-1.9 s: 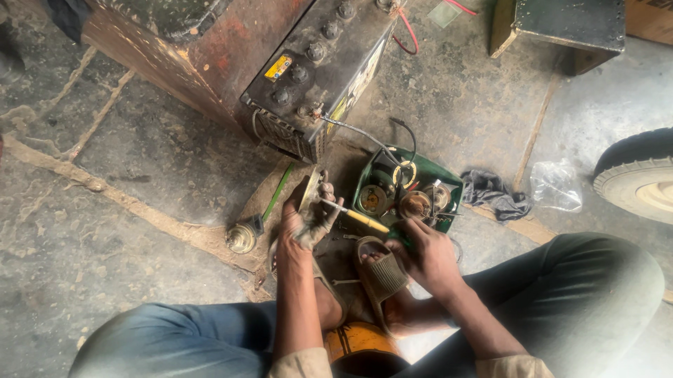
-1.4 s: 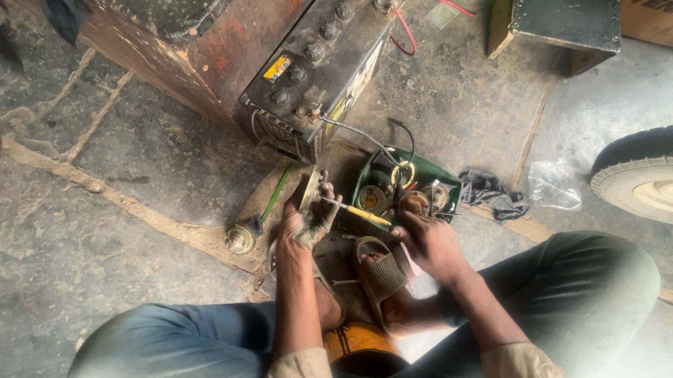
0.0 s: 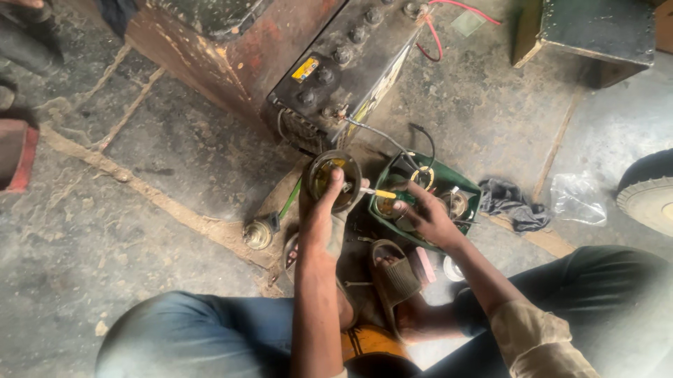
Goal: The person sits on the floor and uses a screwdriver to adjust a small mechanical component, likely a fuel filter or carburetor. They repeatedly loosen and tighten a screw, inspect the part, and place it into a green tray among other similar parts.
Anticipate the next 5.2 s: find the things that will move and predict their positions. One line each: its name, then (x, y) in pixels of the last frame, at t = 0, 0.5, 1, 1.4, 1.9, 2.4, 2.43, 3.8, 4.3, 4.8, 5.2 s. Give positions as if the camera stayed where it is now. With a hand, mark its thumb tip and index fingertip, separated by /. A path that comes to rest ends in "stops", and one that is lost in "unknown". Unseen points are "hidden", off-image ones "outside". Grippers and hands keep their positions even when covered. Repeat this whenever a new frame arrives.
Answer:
screwdriver with green handle and yellow shaft: (390, 196) (405, 194) (384, 206) (378, 210) (380, 213) (415, 174) (417, 173) (405, 208) stops
round metal component with yellow inside: (333, 180) (335, 174) (368, 183) (371, 185) (363, 188) (361, 192) (362, 192) (348, 176) stops
left hand: (336, 175)/(330, 159) (339, 177)/(334, 157) (363, 178)/(363, 174) (372, 179)/(356, 184) (373, 186)/(371, 185) (369, 186)/(351, 189) (370, 185)/(344, 184) (358, 181)/(345, 172) (357, 181)/(341, 174) (356, 183)/(339, 175) (359, 183)/(332, 170)
right hand: (395, 205)/(391, 191) (401, 205)/(417, 182) (389, 208)/(387, 185) (396, 216)/(393, 186) (400, 213)/(397, 180) (389, 197)/(393, 198) (390, 197)/(394, 198) (424, 245)/(426, 220) (425, 250)/(424, 220) (423, 251)/(421, 218) (423, 241)/(435, 218)

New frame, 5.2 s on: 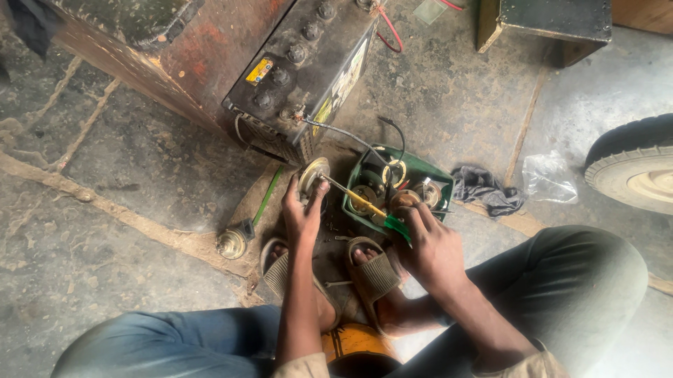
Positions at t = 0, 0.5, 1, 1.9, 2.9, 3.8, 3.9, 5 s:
right hand: (392, 237)/(401, 213) (389, 234)/(398, 206) (390, 228)/(399, 207) (383, 219)/(392, 207) (387, 222)/(393, 214) (377, 225)/(383, 221) (380, 226)/(389, 218) (372, 227)/(381, 215)

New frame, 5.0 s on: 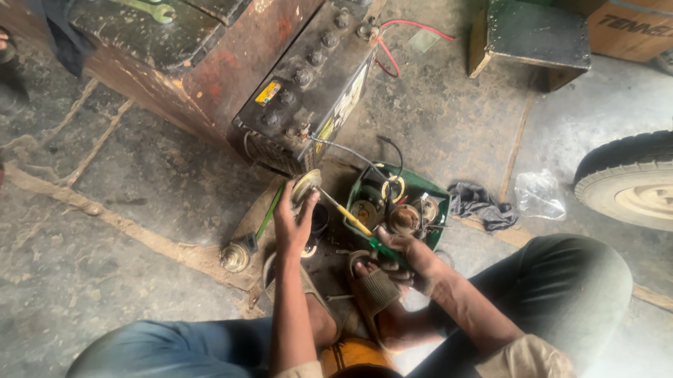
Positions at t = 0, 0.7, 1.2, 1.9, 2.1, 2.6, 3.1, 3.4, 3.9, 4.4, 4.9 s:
left hand: (316, 194)/(304, 180) (316, 194)/(305, 180) (316, 194)/(302, 185) (316, 197)/(284, 189) (317, 195)/(287, 188) (319, 191)/(287, 181) (321, 195)/(309, 185) (317, 195)/(308, 184) (317, 195)/(307, 181) (314, 196)/(295, 181) (314, 195)/(302, 183)
right hand: (372, 240)/(380, 228) (373, 246)/(382, 237) (381, 243)/(383, 223) (382, 239)/(385, 226) (383, 241)/(384, 226) (380, 243)/(389, 229) (373, 244)/(380, 226) (375, 248)/(378, 242) (372, 257)/(372, 232) (379, 250)/(374, 226) (375, 251)/(372, 230)

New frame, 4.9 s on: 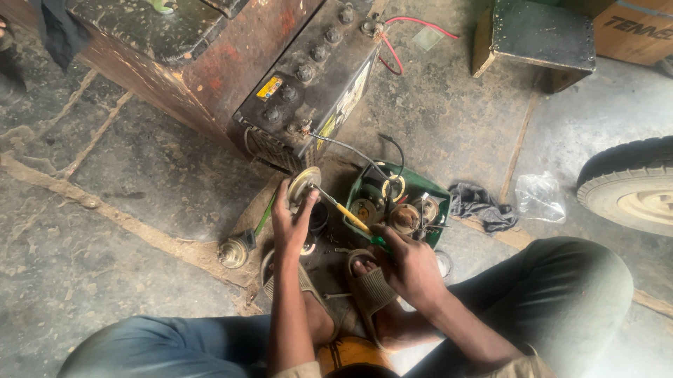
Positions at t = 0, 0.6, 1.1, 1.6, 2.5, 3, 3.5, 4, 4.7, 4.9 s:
screwdriver with green handle and yellow shaft: (357, 222) (356, 230) (355, 228) (359, 224) (363, 213) (378, 232) (378, 232) (378, 232) hidden hidden
round metal component with yellow inside: (303, 186) (302, 187) (300, 187) (303, 188) (293, 198) (295, 202) (320, 207) (313, 209) (337, 214) (336, 216)
left hand: (314, 193)/(302, 180) (311, 195)/(298, 185) (309, 194)/(298, 184) (312, 196)/(302, 186) (292, 193)/(288, 184) (278, 202)/(293, 184) (317, 204)/(312, 187) (288, 195)/(307, 187) (326, 194)/(336, 190) (326, 197)/(332, 191)
right hand: (374, 250)/(372, 229) (371, 254)/(365, 237) (369, 254)/(367, 229) (378, 245)/(374, 226) (374, 231)/(377, 231) (346, 278)/(343, 269) (332, 293)/(331, 283) (329, 257)/(335, 241) (353, 215)/(346, 199) (357, 216)/(347, 202)

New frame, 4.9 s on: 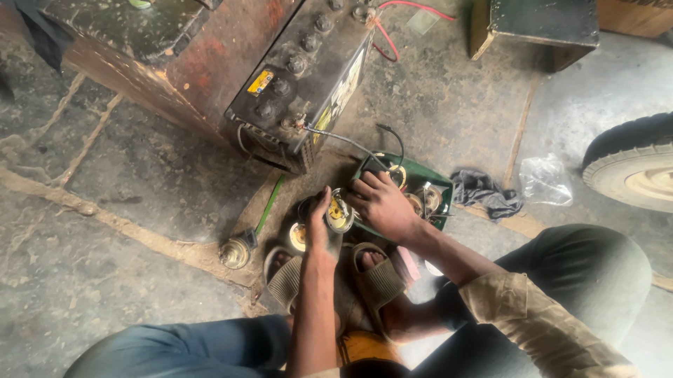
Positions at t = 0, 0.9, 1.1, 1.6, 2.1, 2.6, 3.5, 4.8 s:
left hand: (325, 192)/(331, 185) (333, 194)/(333, 190) (340, 195)/(333, 191) (331, 189)/(333, 185) (334, 189)/(317, 194) (337, 189)/(315, 194) (343, 193)/(314, 189) (335, 193)/(332, 197)

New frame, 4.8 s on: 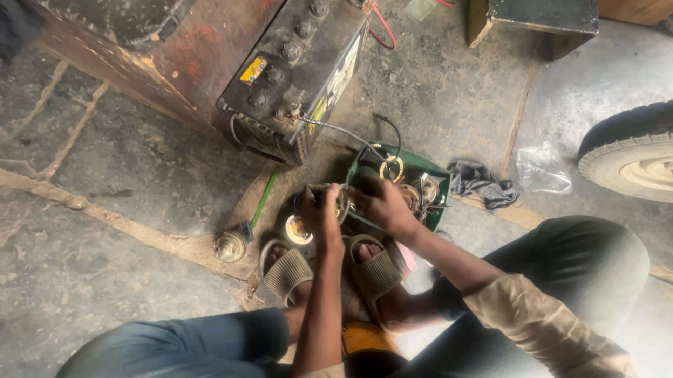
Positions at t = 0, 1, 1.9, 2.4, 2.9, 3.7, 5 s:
right hand: (355, 194)/(351, 189) (353, 205)/(345, 192) (359, 198)/(354, 187) (353, 209)/(354, 197) (349, 210)/(348, 192) (352, 209)/(348, 196) (359, 213)/(344, 199)

